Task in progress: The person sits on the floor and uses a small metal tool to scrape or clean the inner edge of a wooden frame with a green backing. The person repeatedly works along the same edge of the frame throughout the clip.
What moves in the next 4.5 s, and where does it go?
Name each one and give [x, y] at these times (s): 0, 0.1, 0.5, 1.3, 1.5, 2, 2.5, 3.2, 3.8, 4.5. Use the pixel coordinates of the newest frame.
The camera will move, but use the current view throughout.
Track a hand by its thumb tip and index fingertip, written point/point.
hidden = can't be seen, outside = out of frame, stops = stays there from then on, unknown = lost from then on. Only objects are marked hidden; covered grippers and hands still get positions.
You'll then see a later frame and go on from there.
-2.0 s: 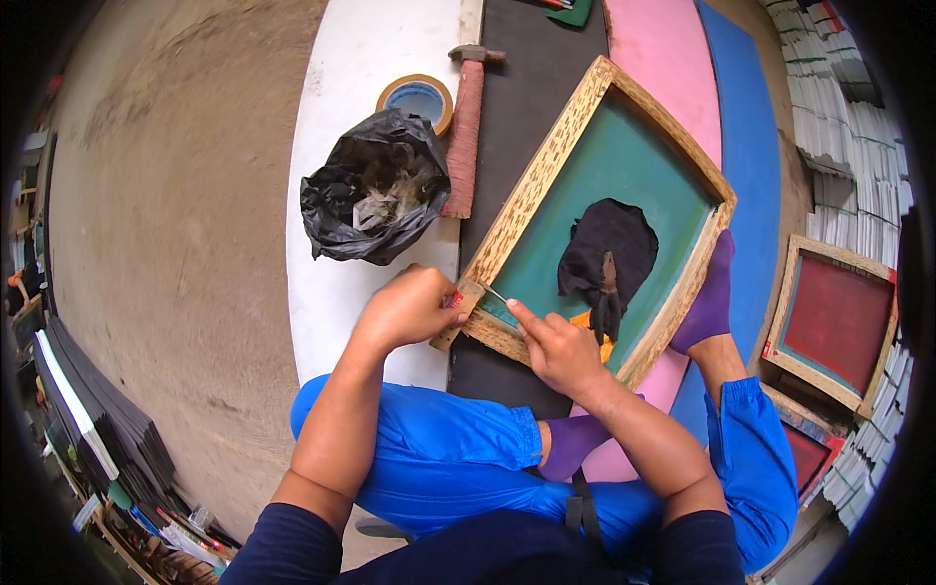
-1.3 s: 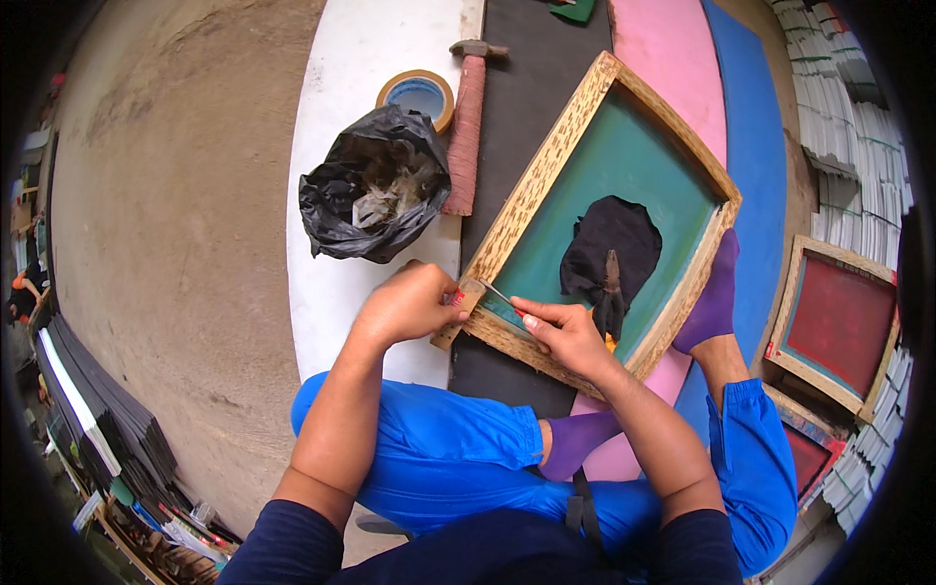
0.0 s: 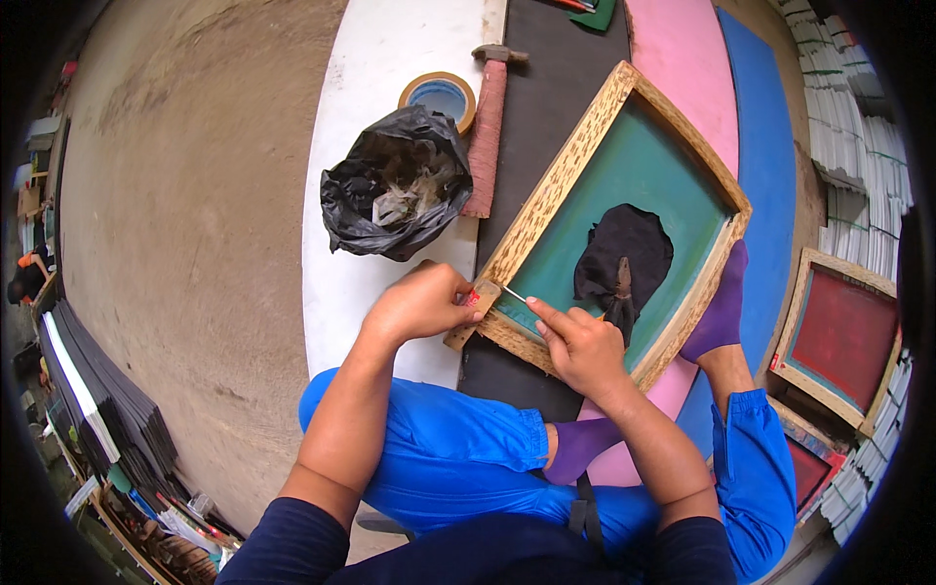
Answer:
right hand: [543, 330]/[530, 301] [545, 330]/[532, 302] [546, 319]/[538, 289] [530, 319]/[527, 287] [532, 312]/[527, 285] [537, 302]/[531, 276] [542, 320]/[536, 294] [539, 319]/[537, 289] [542, 311]/[535, 287] [532, 322]/[526, 293]

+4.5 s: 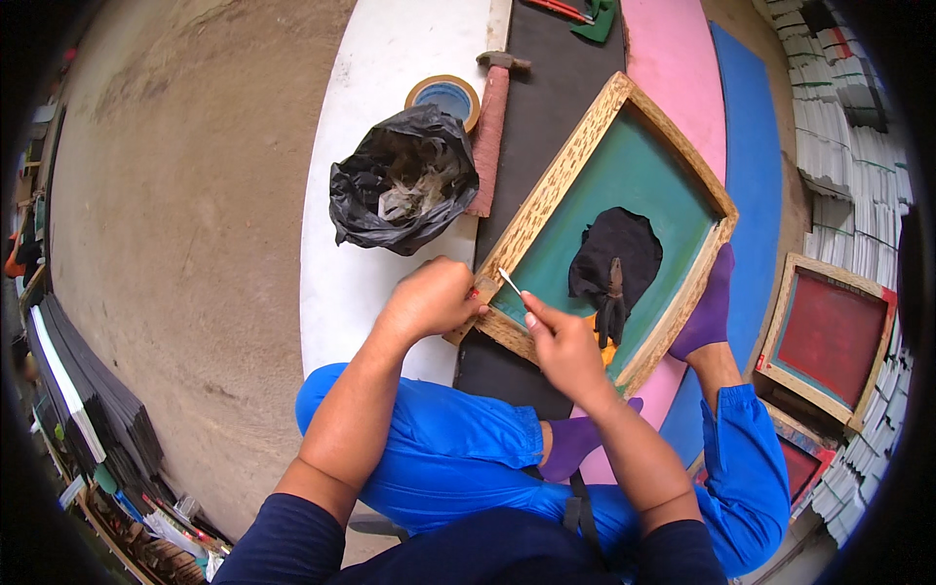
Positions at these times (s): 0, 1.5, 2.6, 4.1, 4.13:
right hand: [528, 319]/[523, 291] [540, 306]/[523, 294] [534, 331]/[528, 305] [527, 334]/[522, 310] [527, 334]/[522, 310]

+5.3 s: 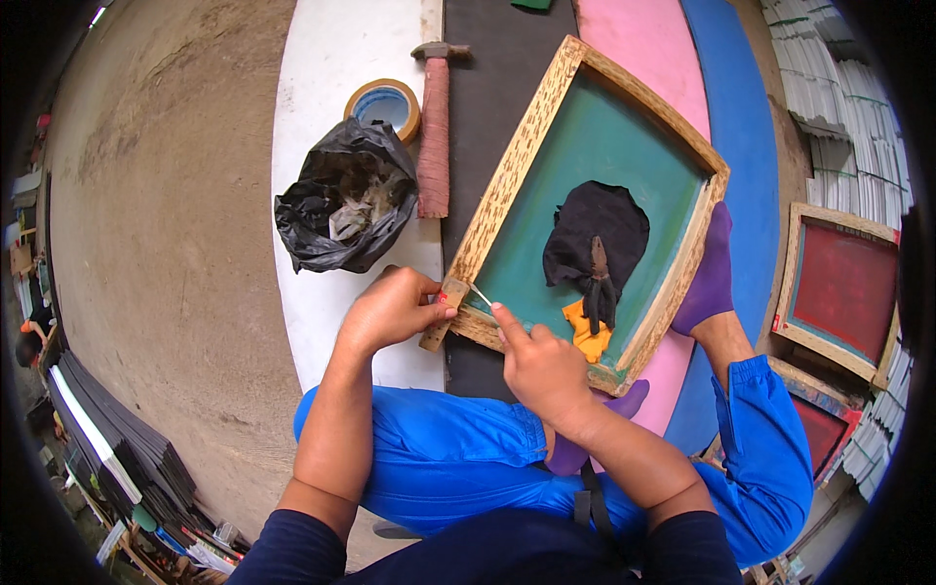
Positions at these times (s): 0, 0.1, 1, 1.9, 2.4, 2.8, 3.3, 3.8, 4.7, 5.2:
small red-handled screwdriver: [493, 306] [489, 307] [495, 308] [501, 307] [499, 287] [503, 298] [504, 289] [500, 289] [510, 288] [501, 288]
right hand: [508, 341]/[502, 313] [503, 343]/[497, 316] [507, 319]/[501, 292] [514, 316]/[496, 302] [526, 306]/[502, 283] [515, 299]/[496, 291] [518, 314]/[507, 285] [514, 324]/[511, 291] [523, 313]/[514, 286] [512, 326]/[506, 292]

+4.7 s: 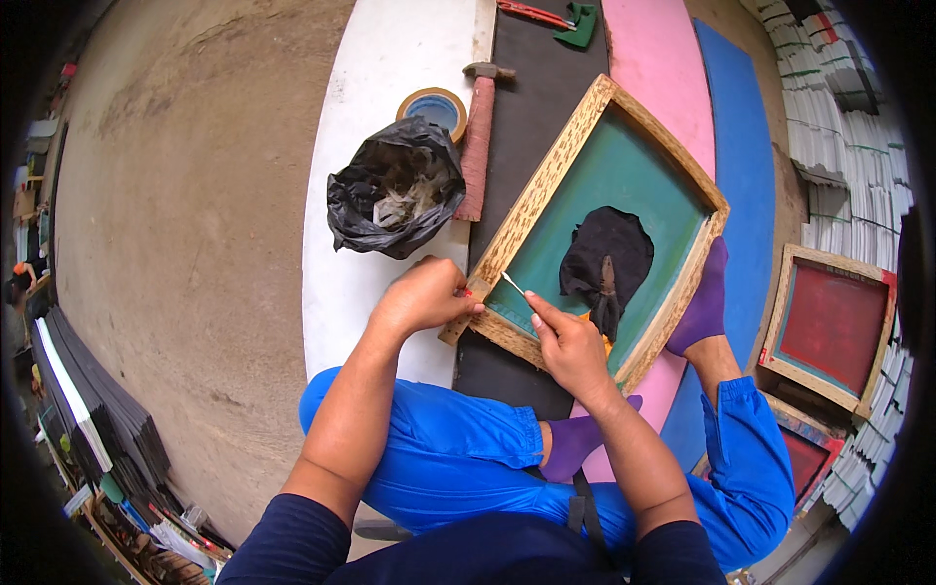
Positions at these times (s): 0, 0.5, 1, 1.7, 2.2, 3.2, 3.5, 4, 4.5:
small red-handled screwdriver: [526, 295] [518, 295] [523, 297] [522, 296] [534, 291] [524, 283] [524, 282] [527, 283] [525, 270]
right hand: [537, 319]/[531, 294] [525, 331]/[522, 299] [529, 313]/[518, 293] [533, 311]/[523, 291] [543, 305]/[536, 281] [533, 309]/[524, 284] [534, 308]/[527, 284] [539, 292]/[530, 267] [539, 289]/[531, 268]

